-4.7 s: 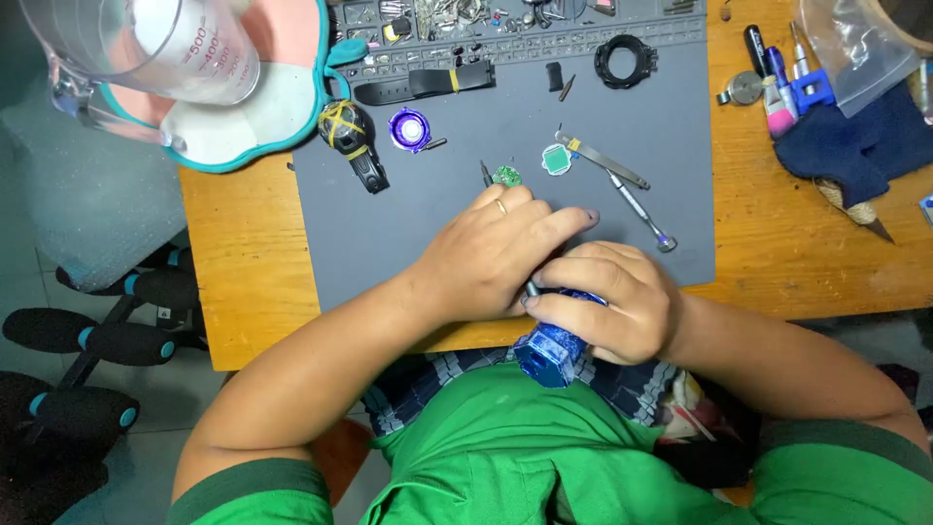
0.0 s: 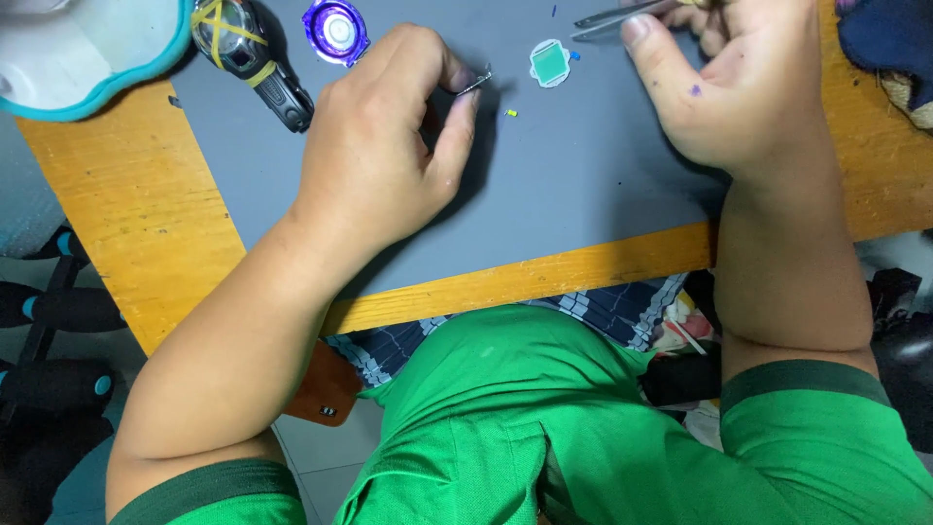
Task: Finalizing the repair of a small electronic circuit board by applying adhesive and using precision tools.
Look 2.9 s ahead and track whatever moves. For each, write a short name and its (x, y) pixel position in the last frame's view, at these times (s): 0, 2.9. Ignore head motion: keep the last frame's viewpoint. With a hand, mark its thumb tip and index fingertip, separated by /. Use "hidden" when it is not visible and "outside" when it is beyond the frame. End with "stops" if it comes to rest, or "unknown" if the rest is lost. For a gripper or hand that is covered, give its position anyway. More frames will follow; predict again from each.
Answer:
metal tweezers with yellow band: (630, 13) (535, 63)
left hand: (459, 96)/(443, 96) (489, 257)/(498, 230)
right hand: (636, 15)/outside (528, 71)/(531, 59)

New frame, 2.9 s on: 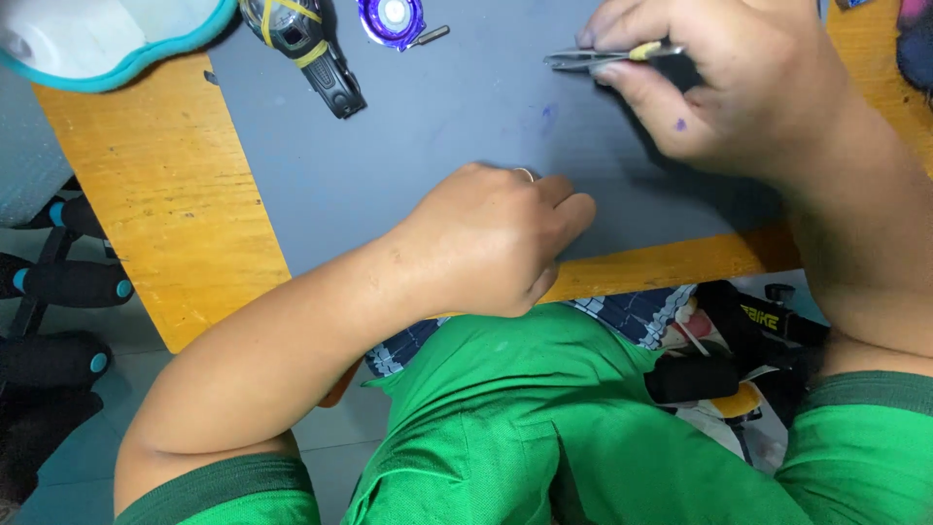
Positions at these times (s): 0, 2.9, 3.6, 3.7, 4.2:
small round green circuit board: hidden (595, 106) (611, 107) (607, 100) (589, 84)
metal tweezers with yellow band: (612, 55) (743, 7) (748, 38) (760, 19) (724, 89)
left hand: (540, 256)/(551, 229) (591, 124)/(586, 124) (593, 108)/(594, 119) (588, 108)/(584, 111) (570, 105)/(547, 99)
right hand: (602, 63)/(610, 51) (672, 43)/(686, 54) (701, 48)/(704, 60) (725, 44)/(731, 33) (793, 49)/(833, 33)

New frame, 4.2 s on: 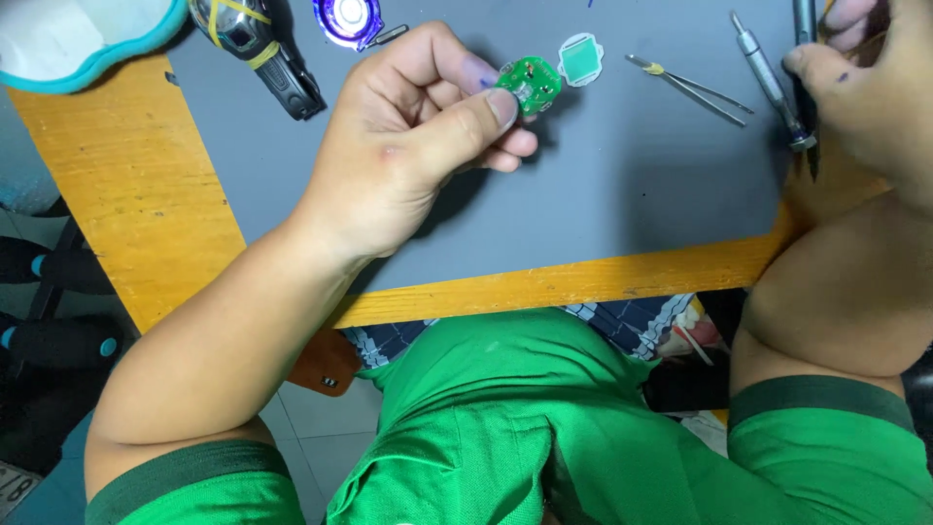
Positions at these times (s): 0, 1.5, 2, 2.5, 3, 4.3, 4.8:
small round green circuit board: (528, 85) (534, 96) (543, 124) (537, 157) (558, 173) (532, 123) (502, 137)
silver precision screwdriver: (770, 82) (747, 18) (690, 57) (748, 31) (727, 76) stops
left hand: (509, 107)/(486, 100) (523, 116)/(513, 81) (500, 129)/(516, 137) (490, 147)/(506, 157) (527, 174)/(531, 170) (525, 134)/(493, 148) (485, 150)/(475, 121)
right hand: (795, 43)/(837, 25) (742, 25)/(761, 16) (690, 64)/(686, 24) (745, 43)/(765, 17) (550, 211)/(561, 124) (887, 92)/(872, 87) (930, 48)/outside

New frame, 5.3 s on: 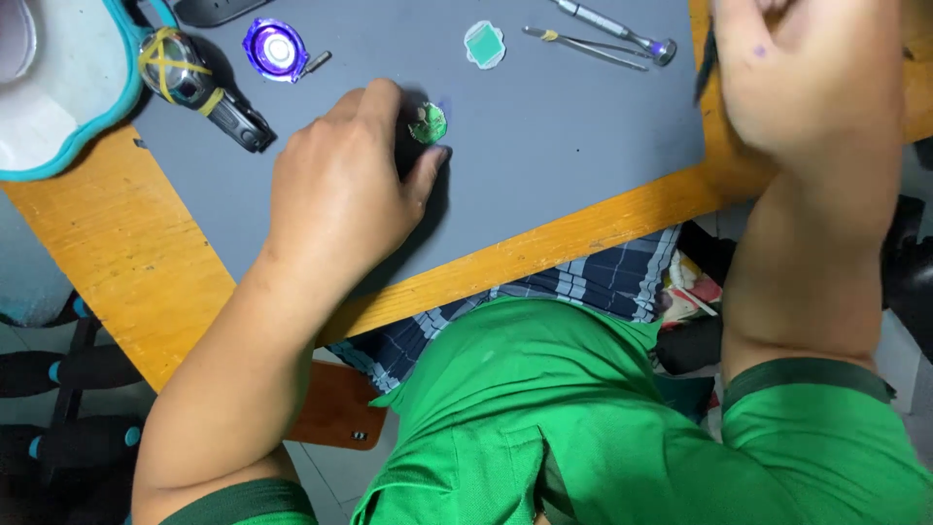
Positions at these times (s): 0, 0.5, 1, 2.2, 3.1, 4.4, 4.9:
dark gray pen-shaped screwdriver: (707, 61) (528, 189) (530, 192) (515, 192) (528, 207) (524, 216) (520, 222)
left hand: (434, 157)/(396, 118) (487, 254)/(456, 237) (426, 193)/(431, 222) (444, 172)/(425, 161) (451, 147)/(475, 116) (539, 207)/(496, 200) (539, 211)/(495, 207)
right hand: outside/(800, 29) (527, 216)/(529, 193) (527, 213)/(530, 190) (515, 210)/(514, 185) (523, 208)/(515, 184) outside (642, 339)/(650, 321)

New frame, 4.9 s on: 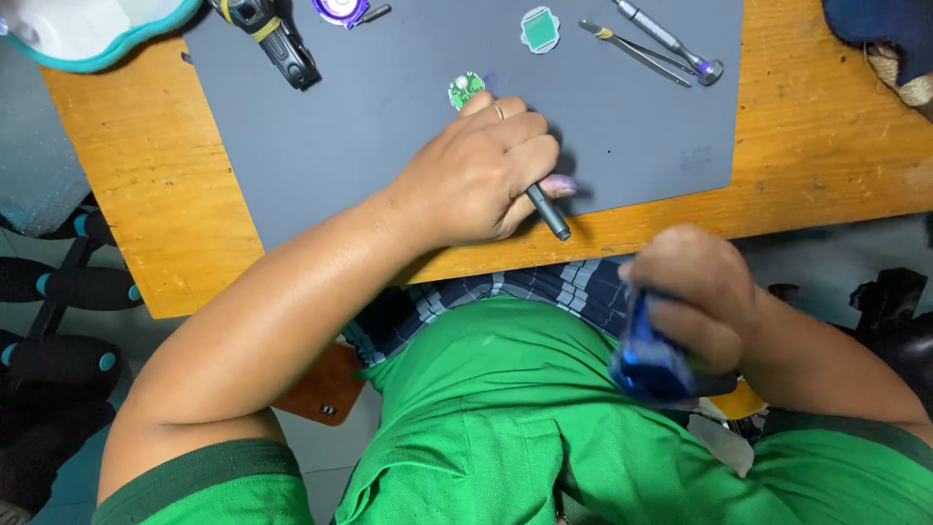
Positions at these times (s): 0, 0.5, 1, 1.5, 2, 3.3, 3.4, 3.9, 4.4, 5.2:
dark gray pen-shaped screwdriver: (542, 204) (537, 215) (542, 208) (535, 212) (525, 202) (517, 199) (515, 201) (516, 203) (522, 205) (540, 261)
blue hexagonal metal block: (652, 350) (596, 301) (616, 319) (650, 382) (576, 299) (566, 253) (586, 284) (615, 339) (650, 423) (651, 390)
left hand: (567, 188)/(523, 180) (554, 180)/(527, 176) (534, 159)/(530, 172) (523, 168)/(522, 177) (529, 168)/(522, 171) (549, 184)/(506, 188) (548, 183)/(506, 186) (548, 180)/(507, 186) (553, 189)/(511, 192) (575, 228)/(541, 227)
right hand: (646, 332)/(658, 313) (628, 276)/(635, 245) (621, 308)/(613, 283) (624, 340)/(620, 278) (574, 296)/(574, 265) (530, 286)/(588, 225) (548, 312)/(605, 245) (559, 351)/(595, 343) (648, 439)/(685, 476) (677, 437)/(666, 456)

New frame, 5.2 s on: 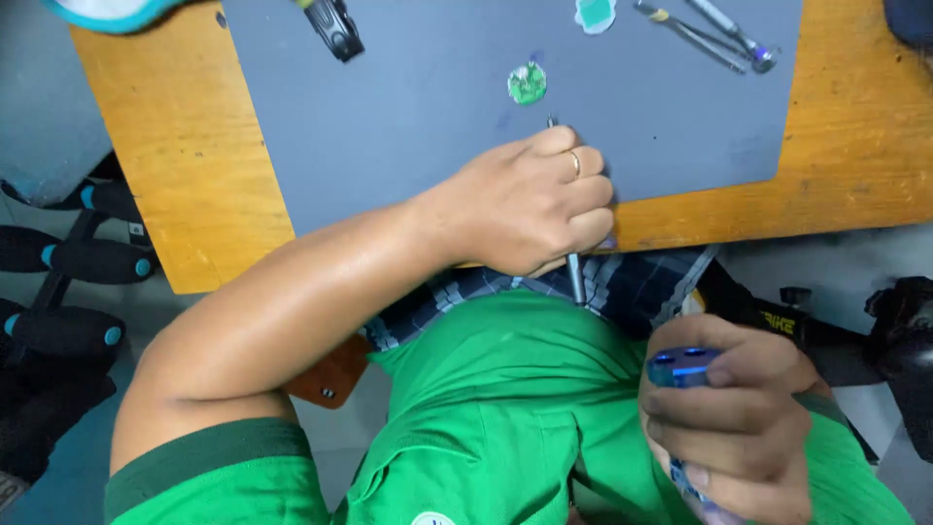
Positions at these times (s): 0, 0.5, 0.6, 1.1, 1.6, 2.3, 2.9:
dark gray pen-shaped screwdriver: (573, 262) (573, 242) (575, 233) (576, 221) (575, 223) (571, 261) (532, 129)
blue hexagonal metal block: (685, 401) (629, 320) (628, 308) (630, 280) (639, 363) (680, 331) (609, 107)
left hand: (613, 231)/(576, 228) (564, 199)/(562, 207) (573, 190)/(564, 198) (586, 174)/(564, 185) (600, 187)/(573, 196) (595, 208)/(560, 223) (495, 112)/(487, 107)
right hand: (714, 452)/(698, 469) (680, 385)/(646, 358) (678, 370)/(644, 346) (681, 341)/(648, 316) (681, 426)/(669, 428) (688, 387)/(693, 367) (565, 82)/(568, 60)

